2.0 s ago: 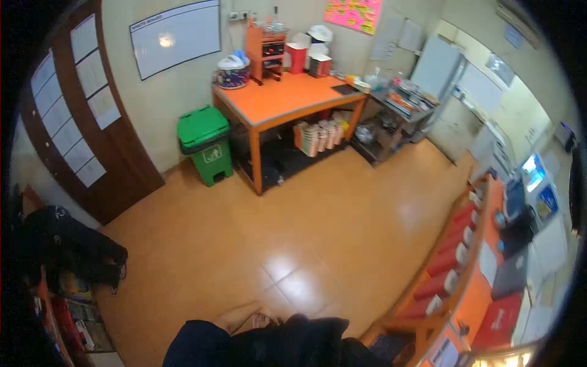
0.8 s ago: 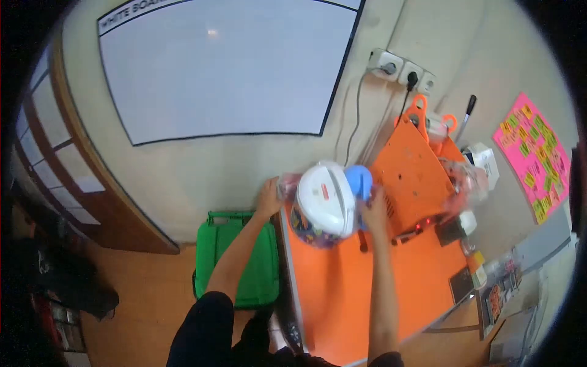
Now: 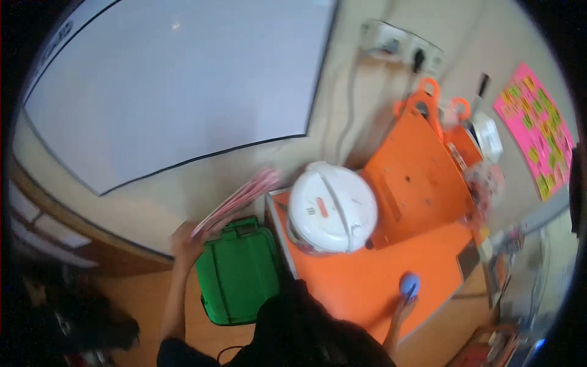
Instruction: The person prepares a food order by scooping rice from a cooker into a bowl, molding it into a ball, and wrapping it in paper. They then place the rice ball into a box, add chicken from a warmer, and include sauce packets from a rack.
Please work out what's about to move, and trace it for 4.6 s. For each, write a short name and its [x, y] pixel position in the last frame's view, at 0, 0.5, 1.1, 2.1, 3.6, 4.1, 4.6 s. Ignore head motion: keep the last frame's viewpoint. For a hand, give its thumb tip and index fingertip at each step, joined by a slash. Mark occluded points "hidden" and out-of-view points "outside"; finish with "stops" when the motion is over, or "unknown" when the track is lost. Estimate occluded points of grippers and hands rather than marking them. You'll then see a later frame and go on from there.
periwinkle blue plastic scoop: [410, 287] [425, 277] stops
stack of pink printed wrapping papers: [235, 203] [394, 296] [373, 315] [356, 311] stops
patterned rice cooker with white lid: [331, 210] [331, 210] [331, 210] [331, 210] [332, 235] [335, 233] [329, 229]
left hand: [204, 231]/[202, 227] [338, 313]/[340, 309] [362, 328]/[367, 305] [348, 295]/[355, 280] [387, 137]/[364, 140] [365, 92]/[354, 104] [281, 205]/[295, 202]
right hand: [406, 294]/[412, 294] [415, 295]/[424, 292] [378, 319]/[377, 314] [349, 322]/[362, 313] [346, 324]/[358, 315] [323, 285]/[369, 269] [324, 281]/[368, 267]

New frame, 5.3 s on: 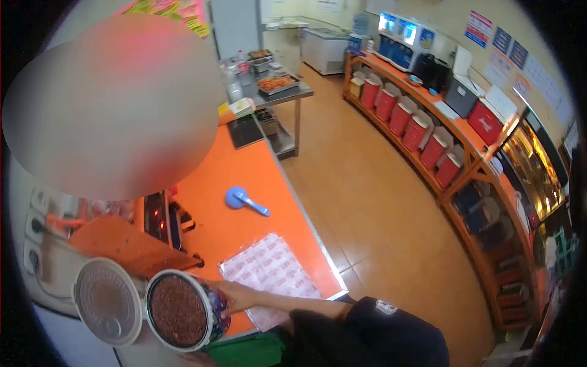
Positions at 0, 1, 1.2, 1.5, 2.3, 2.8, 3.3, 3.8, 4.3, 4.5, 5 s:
periwinkle blue plastic scoop: [243, 199] [247, 185] [313, 135] [395, 86] [402, 65] [400, 69] [400, 69] [400, 69] hidden hidden hidden
small blue bowl: hidden [432, 92] [432, 92] [432, 92] [432, 92] [425, 70] [402, 49] [400, 43] [398, 65] [417, 105] [357, 231]
pale turquoise rice paddle: hidden hidden hidden hidden hidden hidden [413, 21] [408, 23] [391, 57] [374, 112] [312, 168]
left hand: [189, 338]/[178, 337] [270, 180]/[260, 183] [315, 139]/[316, 142] [392, 89]/[394, 90] [403, 67]/[400, 65] [417, 58]/[415, 57] [400, 44]/[398, 45] [398, 39]/[396, 40] [403, 61]/[390, 61] [419, 97]/[411, 101] [359, 218]/[357, 236]
right hand: [223, 315]/[207, 280] [441, 207]/[439, 207] [428, 158]/[426, 159] [418, 115]/[415, 116] [437, 97]/[439, 97] [429, 61]/[430, 62] [419, 22]/[419, 22] [415, 25]/[414, 28] [400, 56]/[398, 59] [378, 107]/[380, 110] [321, 161]/[323, 163]

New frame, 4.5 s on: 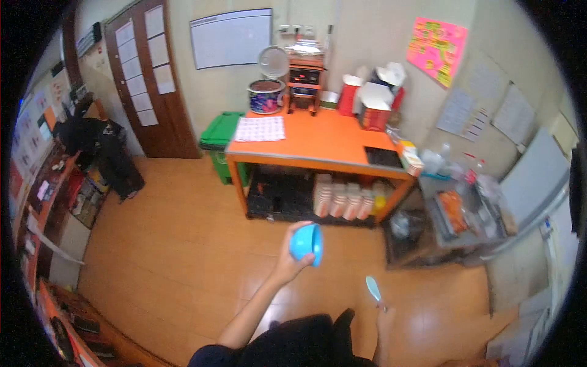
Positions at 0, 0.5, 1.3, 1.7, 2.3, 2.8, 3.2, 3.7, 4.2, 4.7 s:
small blue bowl: [306, 244] [247, 152] [260, 120] stops
pale turquoise rice paddle: [374, 291] [309, 154] [271, 78] [262, 83] [278, 81] [277, 80] [272, 82] [267, 78] [263, 82] [273, 81]
left hand: [319, 259]/[316, 229] [253, 154]/[244, 144] [251, 93]/[248, 84] stops
right hand: [381, 303]/[379, 311] [312, 160]/[311, 165] [272, 79]/[273, 77] [265, 84]/[266, 82] [274, 81]/[277, 82] [279, 81]/[280, 80] [271, 83]/[273, 84] [268, 77]/[271, 76] [265, 82]/[266, 81] [274, 81]/[278, 81]

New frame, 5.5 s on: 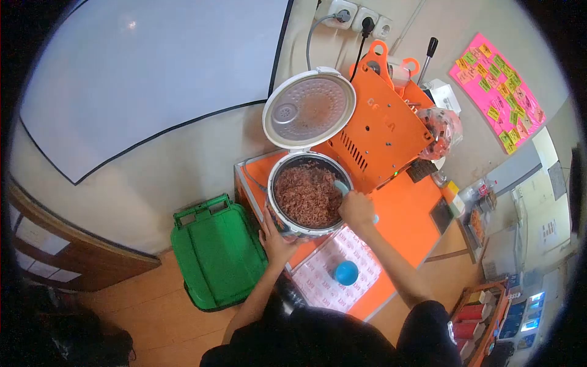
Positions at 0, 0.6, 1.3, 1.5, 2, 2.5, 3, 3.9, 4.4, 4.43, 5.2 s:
small blue bowl: [346, 272] [346, 272] [347, 271] [349, 270] [334, 244] [309, 192] [305, 190] [312, 185] [310, 180] [309, 179] [315, 186]
pale turquoise rice paddle: [344, 190] [315, 169] [329, 194] [325, 175] [344, 175] [339, 184] [333, 183] [325, 204] [336, 192] [338, 190] [317, 184]
left hand: [309, 240]/[265, 209] [302, 242]/[264, 212] [346, 280]/[343, 252] [349, 284]/[348, 256] [340, 265]/[318, 226] [317, 201]/[300, 179] [311, 194]/[287, 173] [321, 173]/[296, 168] [305, 165]/[301, 169] [302, 164]/[300, 168] [310, 179]/[298, 166]
right hand: [347, 203]/[350, 199] [326, 180]/[323, 171] [342, 199]/[340, 195] [339, 189]/[339, 185] [360, 184]/[358, 176] [349, 193]/[353, 192] [341, 194]/[344, 191] [335, 199]/[335, 201] [347, 204]/[351, 202] [350, 203]/[354, 201] [328, 194]/[324, 192]

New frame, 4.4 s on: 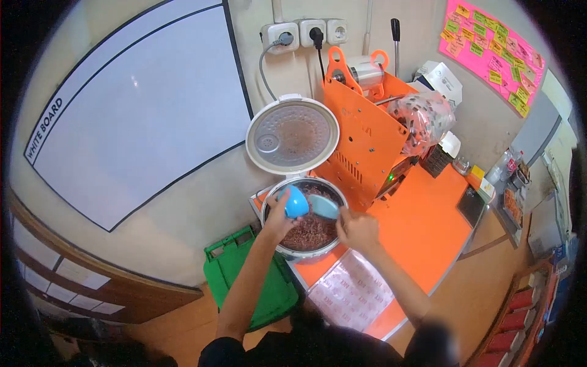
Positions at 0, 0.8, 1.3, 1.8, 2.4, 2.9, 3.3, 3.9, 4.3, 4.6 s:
small blue bowl: [295, 203] [297, 209] [301, 203] [304, 203] [302, 207] [300, 209] [287, 208] [253, 219] [273, 220] [303, 218]
pale turquoise rice paddle: [326, 208] [300, 208] [313, 202] [308, 200] [300, 201] [302, 203] [304, 200] [302, 213] [318, 193] [307, 209]
left hand: [288, 191]/[291, 193] [290, 204]/[284, 193] [286, 203]/[282, 189] [295, 202]/[290, 189] [284, 201]/[285, 192] [303, 227]/[279, 202] [292, 223]/[268, 197] [236, 223]/[242, 207] [268, 218]/[267, 205] [296, 206]/[294, 200]
right hand: [339, 220]/[345, 216] [315, 214]/[312, 212] [330, 210]/[323, 209] [332, 208]/[324, 204] [328, 206]/[320, 203] [324, 214]/[317, 209] [328, 207]/[323, 207] [309, 214]/[315, 211] [327, 199]/[332, 198] [326, 228]/[329, 225]

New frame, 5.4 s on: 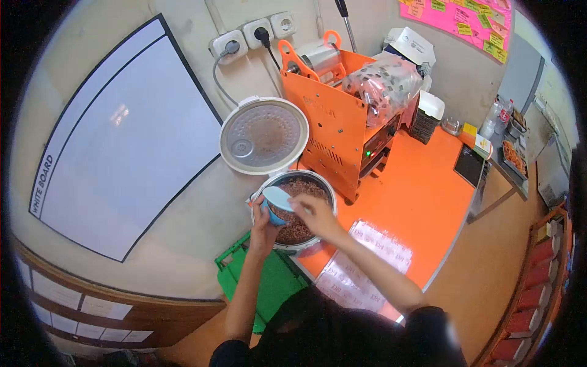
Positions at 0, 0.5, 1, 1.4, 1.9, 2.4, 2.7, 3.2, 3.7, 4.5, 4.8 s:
small blue bowl: [276, 210] [272, 205] [265, 206] [256, 212] [361, 268] [366, 269] [367, 270] [421, 264] [427, 268] stops
pale turquoise rice paddle: [280, 199] [286, 193] [286, 197] [294, 193] [303, 208] stops
left hand: [266, 208]/[266, 195] [266, 207]/[258, 194] [259, 206]/[249, 201] [257, 221]/[240, 207] [356, 287]/[338, 262] [347, 309]/[353, 298] [344, 307]/[352, 299] [346, 304]/[349, 299] [349, 297]/[350, 294] [348, 301]/[349, 295] [354, 298]/[354, 292]
right hand: [295, 204]/[294, 199] [301, 195]/[299, 197] [302, 201]/[298, 200] [300, 198]/[303, 197] [377, 259]/[354, 259] [355, 276]/[366, 261] [356, 277]/[366, 261] [414, 262]/[428, 256] [366, 303]/[369, 296] [363, 306]/[369, 297] [367, 300]/[371, 294]

